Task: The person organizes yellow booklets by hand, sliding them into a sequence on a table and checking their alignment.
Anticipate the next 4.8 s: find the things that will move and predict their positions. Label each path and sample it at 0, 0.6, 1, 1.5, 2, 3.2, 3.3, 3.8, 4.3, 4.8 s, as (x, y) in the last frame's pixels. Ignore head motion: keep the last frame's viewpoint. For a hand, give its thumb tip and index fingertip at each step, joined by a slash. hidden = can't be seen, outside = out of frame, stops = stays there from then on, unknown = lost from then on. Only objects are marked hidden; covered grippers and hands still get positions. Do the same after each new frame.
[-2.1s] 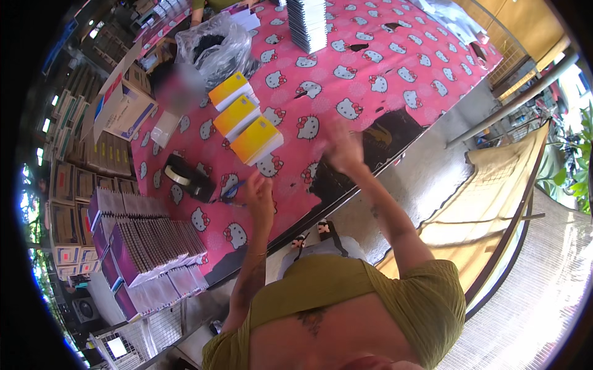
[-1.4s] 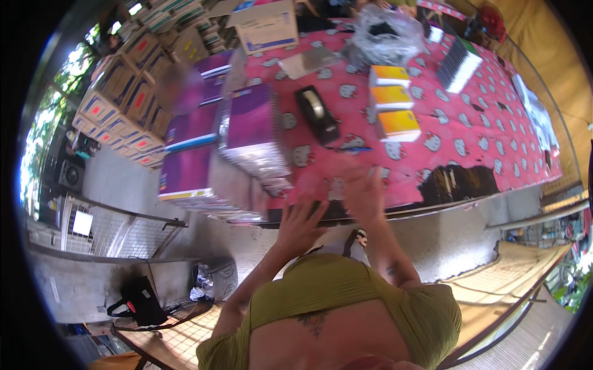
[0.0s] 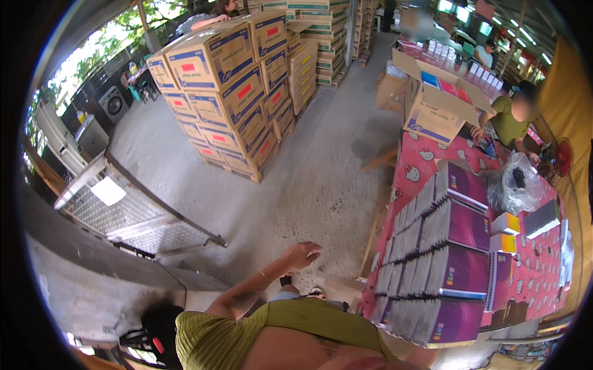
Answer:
left hand: (318, 255)/(321, 249) (313, 204)/(317, 201) (363, 142)/(369, 137) (417, 106)/(425, 101) (422, 98)/(427, 88) (420, 107)/(418, 87) (420, 107)/(419, 87) (422, 105)/(420, 85) (426, 96)/(430, 79) (471, 154)/(472, 145)
right hand: (382, 289)/(395, 286) (344, 292)/(345, 295) (394, 160)/(399, 160) (447, 90)/(452, 87) (475, 142)/(475, 144) (456, 137)/(468, 140) (456, 138)/(468, 140) (456, 137)/(469, 139) (470, 155)/(485, 162) (469, 161)/(486, 169)

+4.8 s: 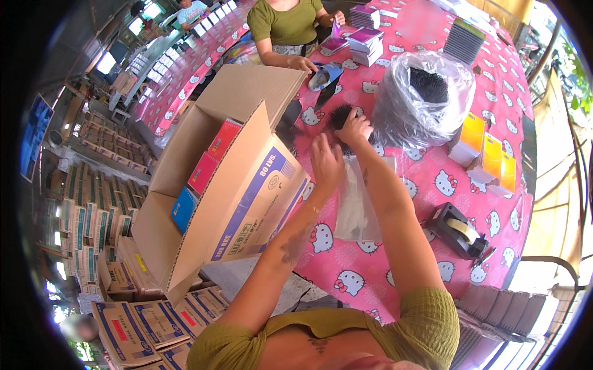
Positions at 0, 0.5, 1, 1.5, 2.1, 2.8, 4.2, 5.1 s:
bundle of black spiral coils: (345, 122) (338, 128) (343, 134) (354, 130) (351, 310) outside (517, 266) (497, 237)
left hand: (339, 145)/(322, 132) (325, 136)/(313, 132) (337, 130)/(325, 135) (349, 119)/(351, 119) (343, 308)/(340, 281) outside (512, 266)/(508, 256) (503, 224)/(494, 221)
right hand: (335, 133)/(358, 108) (327, 131)/(355, 106) (334, 131)/(363, 115) (354, 120)/(360, 117) (345, 314)/(368, 294) outside (521, 272)/(505, 252) (527, 190)/(527, 189)

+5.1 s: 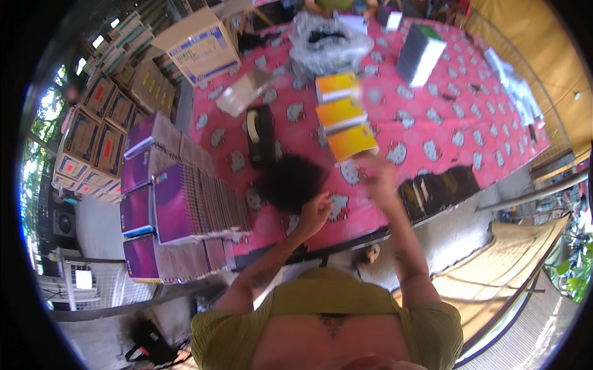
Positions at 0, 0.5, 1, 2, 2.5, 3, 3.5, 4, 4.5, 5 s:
green plastic stool: hidden hidden hidden hidden (417, 241) (393, 262) (394, 259) (387, 264) (393, 267) (378, 277)
left hand: (332, 207)/(329, 198) (325, 211)/(320, 198) (327, 211)/(317, 198) (331, 211)/(327, 197) (343, 210)/(337, 195) (347, 205)/(342, 190) (332, 207)/(328, 193) (338, 207)/(333, 192) stops
right hand: (359, 169)/(356, 164) (432, 206)/(428, 205) (418, 208)/(412, 204) (435, 210)/(430, 201) (417, 256)/(404, 254) (400, 257)/(418, 252) (390, 257)/(409, 249) (396, 261)/(413, 256) (405, 266)/(419, 269) (383, 277)/(400, 280)

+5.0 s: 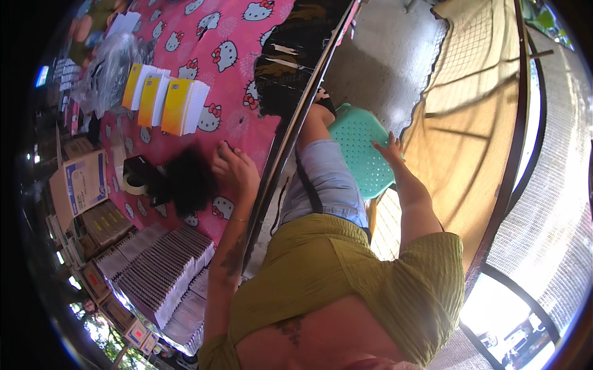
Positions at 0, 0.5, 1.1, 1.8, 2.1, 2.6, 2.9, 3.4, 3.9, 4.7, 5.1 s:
bundle of black spiral coils: (191, 179) (191, 179) (191, 179) (191, 179) (191, 179) (191, 179) (191, 179) (187, 179) (172, 186) (173, 190) (177, 191)
green plastic stool: (361, 152) (367, 121) (313, 141) stops
yellow booklet: (176, 105) (176, 105) (176, 105) (248, 104) (246, 108) (243, 125) (249, 126) (255, 122) (261, 125) (251, 131) (250, 127)
left hand: (237, 149)/(222, 141) (242, 148)/(226, 141) (223, 132)/(211, 128) (237, 123)/(227, 114) (221, 132)/(204, 134) (211, 157)/(202, 156) (201, 155)/(202, 157) (211, 162)/(201, 166) (191, 173)/(176, 179) (194, 184)/(190, 184) (227, 179)/(222, 177)
right hand: (371, 144)/(391, 130) (375, 139)/(388, 133) (249, 61)/(234, 57) (252, 104)/(234, 92) (251, 105)/(243, 100) (248, 122)/(239, 121) (256, 123)/(246, 122) (264, 117)/(253, 117) (269, 120)/(259, 121) (258, 125)/(247, 127) (257, 123)/(245, 123)

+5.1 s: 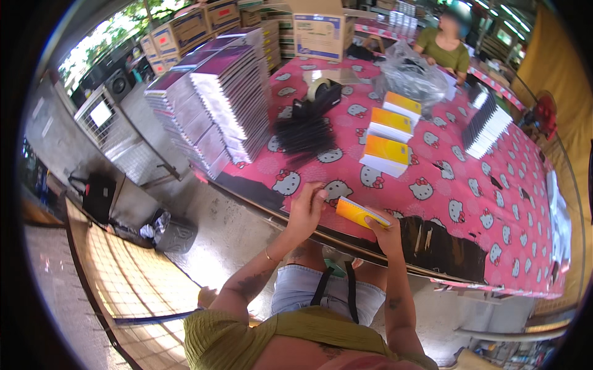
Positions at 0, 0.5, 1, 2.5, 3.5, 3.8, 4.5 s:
yellow booklet: (361, 214) (357, 217) (356, 215) (357, 219) (360, 220) (371, 223) (369, 221)
single black spiral coil: (323, 192) (321, 203) (327, 201) (343, 204) (360, 216) (364, 217) (375, 219)
left hand: (323, 193)/(322, 187) (321, 199)/(320, 193) (321, 207)/(323, 198) (338, 213)/(338, 187) (358, 231)/(350, 194) (370, 219)/(359, 179) (365, 219)/(368, 210)
right hand: (366, 220)/(365, 209) (362, 223)/(361, 213) (361, 221)/(360, 211) (358, 220)/(356, 210) (352, 223)/(350, 211) (353, 223)/(351, 211) (363, 226)/(363, 214)

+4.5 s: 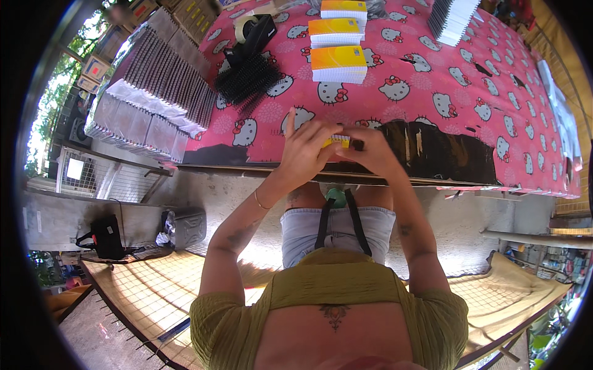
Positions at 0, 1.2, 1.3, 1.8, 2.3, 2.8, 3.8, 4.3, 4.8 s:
yellow booklet: (337, 142) (425, 109) stops
yellow booklet: (338, 57) (336, 57) (349, 60) (340, 134) (340, 133) (340, 134) (339, 142) (336, 140) (333, 142)
single black spiral coil: (339, 138) (439, 110) stops
single black spiral coil: hidden hidden hidden hidden (297, 125) (298, 122) (314, 127) (313, 128) (307, 132)
left hand: (337, 141)/(338, 129) (327, 73)/(331, 64) (335, 72)/(340, 62) (265, 86)/(260, 85) (295, 132)/(296, 123) (295, 126)/(294, 121) (325, 158)/(311, 127) (313, 133)/(300, 109) (310, 141)/(303, 124)
right hand: (339, 148)/(336, 135) (436, 107)/(449, 93) (425, 100)/(445, 81) (347, 136)/(345, 128) (346, 138)/(341, 127) (347, 137)/(342, 127) (342, 143)/(337, 132) (342, 142)/(336, 131) (339, 144)/(332, 134)

